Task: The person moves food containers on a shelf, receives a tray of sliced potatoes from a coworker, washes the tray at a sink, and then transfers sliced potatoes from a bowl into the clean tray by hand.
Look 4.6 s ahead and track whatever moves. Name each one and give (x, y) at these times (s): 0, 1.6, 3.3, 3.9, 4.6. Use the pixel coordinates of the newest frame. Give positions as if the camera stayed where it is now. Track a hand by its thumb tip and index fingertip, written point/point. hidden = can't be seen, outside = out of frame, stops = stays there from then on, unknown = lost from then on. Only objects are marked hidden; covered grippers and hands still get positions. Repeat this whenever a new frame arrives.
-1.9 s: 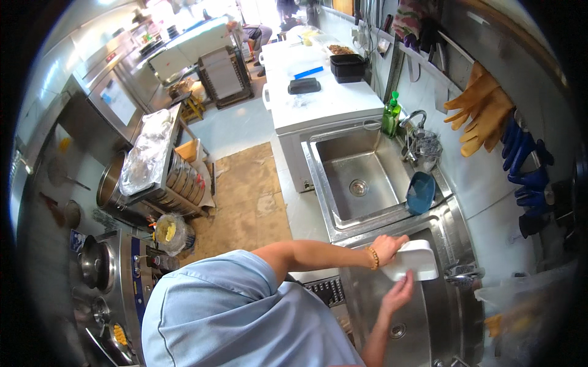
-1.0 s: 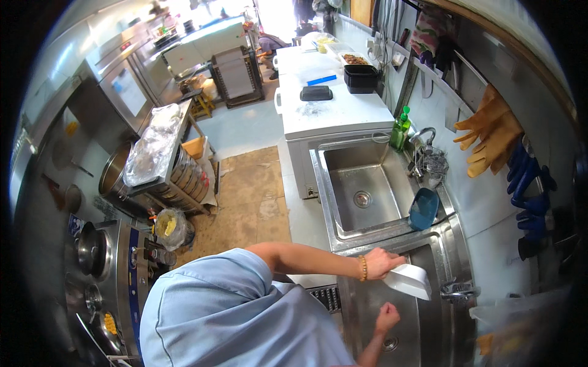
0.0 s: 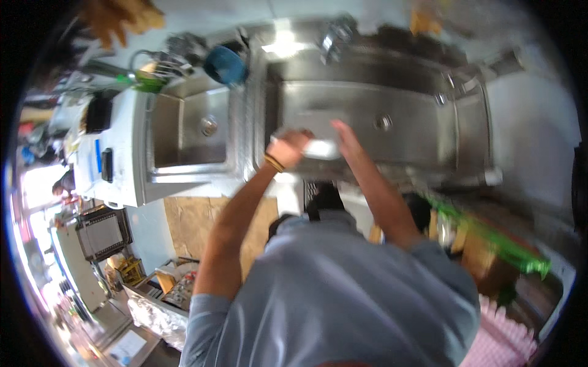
white rectangular tray: (312, 138) (188, 187) (173, 292) (110, 260) (87, 188)
left hand: (297, 147)/(303, 137) (174, 217)/(176, 210) (178, 303)/(176, 304) (109, 277)/(112, 276) (102, 239)/(101, 237)
right hand: (332, 117)/(323, 116) (296, 109)/(300, 98) (130, 253)/(129, 249) (99, 242)/(101, 236) (90, 190)/(95, 191)

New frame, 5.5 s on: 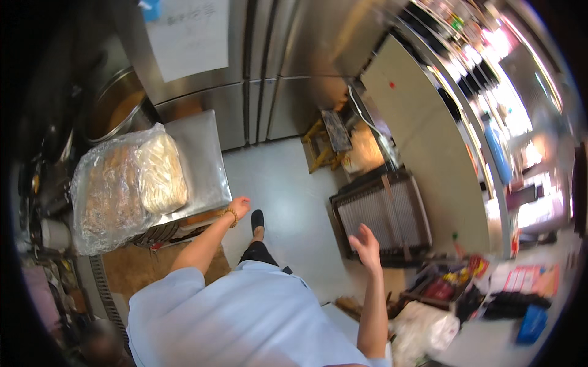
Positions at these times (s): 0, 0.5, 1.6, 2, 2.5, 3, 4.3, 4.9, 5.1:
stainless steel refrigerator door: (331, 37) (349, 8) (410, 91) (421, 69) (413, 80) (424, 74) (432, 62) (418, 54) (394, 36)
white round bowl of sliced potatoes: hidden hidden hidden hidden hidden hidden outside (338, 40) (307, 75)
clear plastic wrap: hidden hidden hidden hidden hidden hidden outside (334, 45) (305, 82)
left hand: (248, 207)/(249, 201) (213, 188)/(211, 183) (288, 22)/(289, 25) (292, 10)/(295, 10) outside outside outside (292, 35)/(303, 31) (257, 79)/(265, 70)
right hand: (351, 239)/(363, 226) (294, 37)/(302, 29) (411, 136)/(414, 137) (411, 131)/(414, 136) (407, 143)/(414, 148) (408, 133)/(413, 137) (414, 125)/(419, 129) (390, 118)/(397, 122) (364, 113)/(367, 111)

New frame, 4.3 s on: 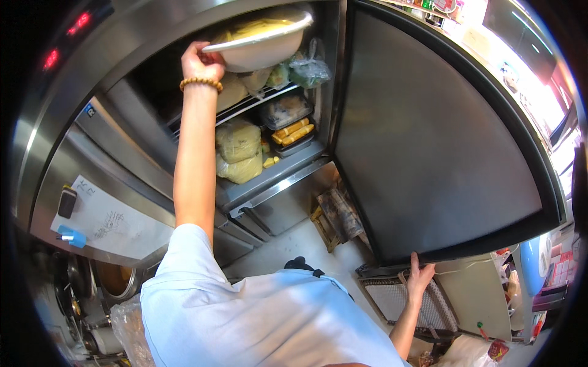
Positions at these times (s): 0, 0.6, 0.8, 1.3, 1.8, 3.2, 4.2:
stainless steel refrigerator door: (436, 147) (413, 178) (352, 205) outside stops
white round bowl of sliced potatoes: (260, 41) (244, 272) (233, 331) outside outside outside outside
clear plastic wrap: (260, 28) (251, 253) (244, 312) outside outside outside outside
left hand: (204, 41)/(198, 48) (189, 277)/(199, 251) (196, 331)/(198, 306) (227, 362)/(241, 345) outside outside outside
right hand: (416, 254)/(424, 251) (379, 268)/(391, 264) (337, 290)/(343, 277) outside outside outside outside

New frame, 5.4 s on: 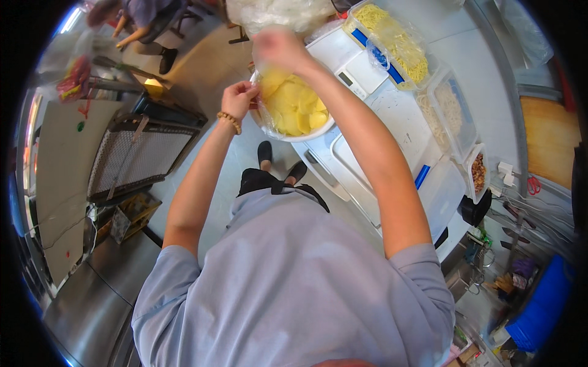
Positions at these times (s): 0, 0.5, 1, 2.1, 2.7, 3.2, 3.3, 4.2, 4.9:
white round bowl of sliced potatoes: (293, 104) (292, 95) (335, 116) (355, 145) (367, 145) (369, 144) (367, 144) (366, 150) (368, 156)
clear plastic wrap: (273, 90) (272, 97) (303, 114) (326, 131) (342, 132) (344, 131) (343, 130) (338, 133) (339, 137)
handful of yellow potato slices: hidden hidden hidden (379, 141) (401, 161) stops
left hand: (256, 86)/(258, 88) (249, 92)/(255, 87) (288, 112)/(298, 100) (307, 133)/(312, 116) (323, 132)/(328, 120) (326, 131)/(331, 118) (323, 130)/(328, 118) (321, 133)/(325, 122) (323, 138)/(328, 129)
right hand: (259, 50)/(254, 41) (336, 120)/(333, 117) (367, 138)/(361, 133) (380, 147)/(379, 138) (351, 175)/(367, 147) (357, 170)/(365, 142) (357, 165)/(364, 140) (379, 155)/(392, 142) (362, 133)/(369, 124)

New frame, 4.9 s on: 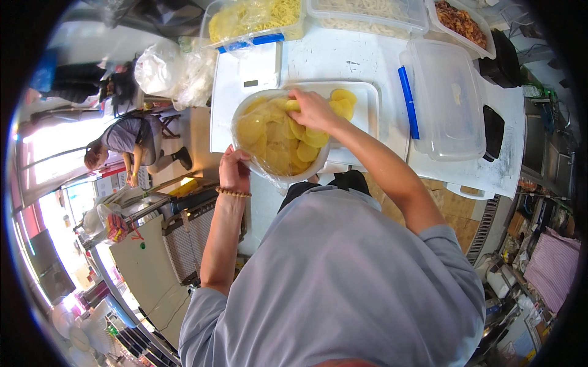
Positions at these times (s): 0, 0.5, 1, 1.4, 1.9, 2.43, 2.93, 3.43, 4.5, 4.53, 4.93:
white round bowl of sliced potatoes: (280, 136) (282, 137) (276, 137) (275, 132) (277, 133) (278, 135) (277, 134) (261, 142) (281, 132) stops
clear plastic wrap: (259, 140) (261, 140) (256, 143) (259, 136) (259, 138) (258, 139) (258, 139) (240, 147) (261, 136) stops
left hand: (245, 154)/(243, 145) (245, 156)/(245, 143) (240, 158)/(239, 147) (241, 153)/(237, 148) (240, 153)/(237, 148) (242, 152)/(238, 149) (241, 153)/(237, 150) (223, 165)/(223, 155) (241, 153)/(243, 134) (241, 153)/(243, 134) (247, 152)/(246, 141)
right hand: (292, 111)/(293, 97) (293, 113)/(293, 101) (324, 113)/(323, 95) (310, 146)/(299, 116) (319, 124)/(316, 109) (309, 128)/(302, 103) (314, 117)/(308, 100) (332, 123)/(329, 104) (279, 140)/(268, 112) (278, 141)/(268, 112) (265, 154)/(252, 128)

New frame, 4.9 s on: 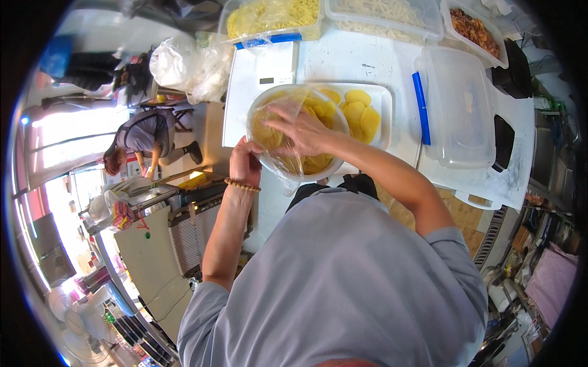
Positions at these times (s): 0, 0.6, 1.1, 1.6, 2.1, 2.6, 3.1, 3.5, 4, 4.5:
white round bowl of sliced potatoes: (297, 132) (292, 132) (295, 128) (293, 131) (292, 130) (279, 139) (254, 142) (264, 147) (280, 141) (297, 133)
clear plastic wrap: (277, 134) (271, 133) (275, 127) (275, 132) (272, 133) (253, 144) (228, 154) (239, 156) (256, 151) (276, 142)
left hand: (259, 148)/(259, 137) (256, 149)/(254, 141) (262, 142)/(254, 142) (258, 145)/(251, 146) (257, 146)/(249, 146) (237, 162)/(239, 143) (220, 182)/(226, 159) (227, 184)/(233, 161) (240, 171)/(242, 147) (262, 155)/(258, 148)
right hand: (278, 151)/(266, 125) (314, 144)/(299, 126) (325, 134)/(313, 120) (327, 121)/(323, 101) (313, 126)/(309, 111) (355, 115)/(353, 103) (350, 129)/(343, 113) (343, 131)/(340, 110) (327, 117)/(329, 98) (329, 129)/(331, 101)

